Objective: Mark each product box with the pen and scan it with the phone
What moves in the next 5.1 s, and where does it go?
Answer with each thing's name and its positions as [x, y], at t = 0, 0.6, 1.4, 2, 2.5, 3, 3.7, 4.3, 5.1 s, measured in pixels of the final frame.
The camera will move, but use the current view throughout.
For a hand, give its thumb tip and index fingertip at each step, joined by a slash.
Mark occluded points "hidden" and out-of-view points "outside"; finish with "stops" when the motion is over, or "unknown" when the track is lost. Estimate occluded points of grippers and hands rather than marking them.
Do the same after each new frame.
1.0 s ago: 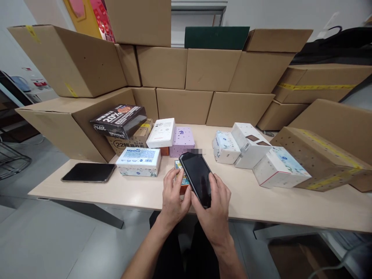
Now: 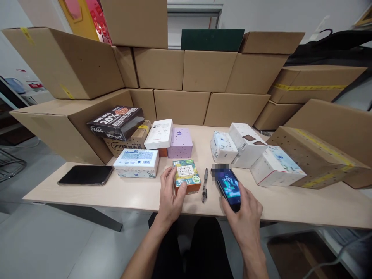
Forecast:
colorful green and orange tea box: [187, 175] [187, 176] [242, 163] [287, 152] [293, 157] stops
white power bank box: [159, 133] [159, 133] [159, 133] [159, 133] [159, 133] [199, 149] [177, 168] [187, 180] [182, 183]
gray pen: [205, 185] [205, 185] [205, 185] [205, 185] [205, 185] [205, 185] [200, 190] [231, 201] [234, 204]
left hand: [182, 183]/[177, 167] [170, 182]/[171, 170] [170, 182]/[173, 172] [172, 182]/[176, 173] [170, 180]/[175, 173] [159, 178]/[155, 167] [154, 179]/[144, 170] [168, 181]/[162, 168] [195, 205]/[199, 196]
right hand: [224, 196]/[239, 182] [179, 195]/[192, 174] unknown

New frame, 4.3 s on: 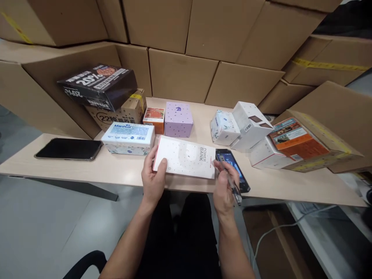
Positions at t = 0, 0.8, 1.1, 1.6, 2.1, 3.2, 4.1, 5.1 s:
rugged black scanner phone: [233, 169] [233, 169] [233, 169] [233, 169] [233, 169] [233, 169] [233, 169] [202, 172]
white power bank box: [185, 159] [179, 161] [178, 161] [177, 161] [177, 160] [179, 162] [179, 160] [174, 161]
gray pen: [231, 181] [237, 185] [221, 171] [213, 164] [212, 164] [212, 171] [212, 168] [212, 168]
left hand: [165, 159]/[157, 146] [191, 183]/[197, 175] [191, 181]/[196, 174] [191, 181]/[195, 174] [191, 181]/[194, 174] [190, 180]/[194, 173] [188, 177]/[194, 172] [186, 179]/[192, 174]
right hand: [223, 172]/[222, 162] [221, 172]/[222, 171] [205, 163]/[202, 160] [198, 160]/[196, 164] [197, 160]/[196, 165] [223, 166]/[211, 153] [226, 176]/[247, 164] [197, 186]/[212, 167]

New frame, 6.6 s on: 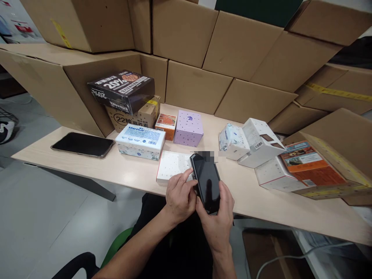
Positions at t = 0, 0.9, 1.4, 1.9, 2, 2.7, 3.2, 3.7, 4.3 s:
rugged black scanner phone: [208, 181] [243, 186] [241, 185] [246, 187] stops
white power bank box: [177, 167] [186, 169] [186, 169] [185, 170] [193, 164] [269, 123] [275, 130] stops
purple patterned tea box: [189, 128] [189, 128] [189, 128] [189, 128] [189, 128] [189, 128] [189, 125] [193, 154] [193, 163]
left hand: [190, 187]/[197, 182] [192, 188]/[199, 183] [191, 189]/[199, 185] [190, 195]/[197, 198] [190, 197]/[197, 201] [192, 194]/[199, 195] [191, 192]/[199, 194] [184, 191]/[189, 188] [168, 168]/[168, 155]
right hand: [199, 196]/[221, 181] [230, 194]/[256, 185] [228, 192]/[246, 182] [201, 189]/[197, 164] [206, 185]/[207, 161] [255, 123]/[277, 130] [174, 129]/[191, 123] [202, 175]/[201, 152] [205, 181]/[216, 164]

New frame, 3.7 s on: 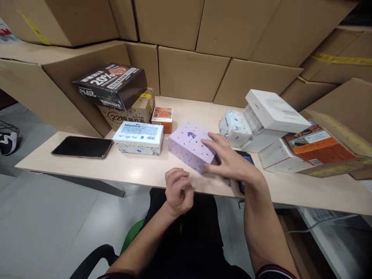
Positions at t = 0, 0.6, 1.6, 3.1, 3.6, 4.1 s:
gray pen: [228, 181] hidden [225, 167] [225, 164] [219, 169] [228, 170]
purple patterned tea box: [193, 146] [194, 154] [190, 159] [189, 158] [198, 155] [202, 162]
left hand: [188, 183]/[191, 180] [169, 162]/[167, 149] [168, 161]/[156, 147] [162, 163]/[164, 152] [175, 166]/[178, 155] [196, 176]/[179, 155]
right hand: [204, 165]/[200, 142] [208, 171]/[218, 153] [217, 188]/[222, 172] [228, 173]/[227, 160] [214, 178]/[217, 166] [223, 186]/[225, 167]

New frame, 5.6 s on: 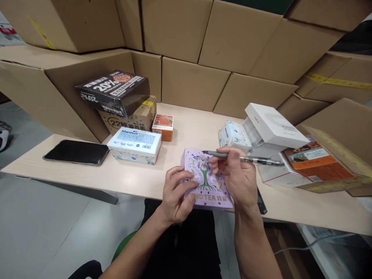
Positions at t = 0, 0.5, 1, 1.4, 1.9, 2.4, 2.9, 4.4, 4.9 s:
rugged black scanner phone: [260, 199] [260, 199] [260, 199] [260, 199] [260, 199] [260, 199] [248, 186] [212, 185] [211, 183]
gray pen: [243, 159] [230, 167] [227, 167] [227, 167] [267, 185] [223, 172] [226, 173] stops
purple patterned tea box: [207, 179] [206, 179] [206, 179] [206, 180] [205, 179] [202, 176] [203, 176] [189, 183] [189, 183]
left hand: [192, 195]/[200, 184] [191, 194]/[198, 184] [191, 194]/[199, 184] [191, 193]/[199, 184] [187, 188]/[196, 183] [180, 180]/[190, 176] [183, 181]/[192, 176] [185, 188]/[185, 164] [186, 188]/[186, 164]
right hand: [229, 151]/[219, 152] [205, 160]/[205, 167] [203, 161]/[205, 169] [204, 161]/[206, 169] [237, 162]/[234, 159] [222, 184]/[214, 171] [236, 191]/[258, 180] [194, 196]/[216, 179] [195, 196]/[218, 179]

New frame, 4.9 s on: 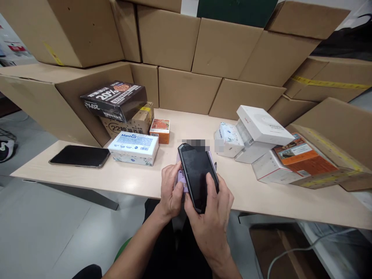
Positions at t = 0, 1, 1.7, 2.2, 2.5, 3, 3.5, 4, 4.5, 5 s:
rugged black scanner phone: [199, 175] [199, 175] [241, 192] [239, 184] [242, 188] stops
purple patterned tea box: [182, 178] [182, 178] [198, 173] [198, 171] [197, 149] [210, 132] stops
small orange and white box: [160, 130] [160, 130] [160, 130] [160, 130] [160, 130] [160, 130] [175, 131] [186, 172] [191, 172] [191, 172]
left hand: [181, 184]/[180, 162] [181, 184]/[180, 162] [180, 185]/[184, 167] [190, 189]/[191, 170] [190, 160]/[192, 146] [201, 138]/[197, 122] [183, 139]/[176, 130] [198, 189]/[183, 164] [175, 182]/[178, 171] [180, 184]/[178, 166]
right hand: [189, 192]/[208, 174] [188, 193]/[211, 173] [234, 202]/[254, 188] [225, 191]/[231, 181] [204, 187]/[206, 180] [206, 187]/[207, 180] [209, 186]/[207, 180] [210, 187]/[207, 179] [209, 186]/[207, 180] [208, 185]/[210, 177]

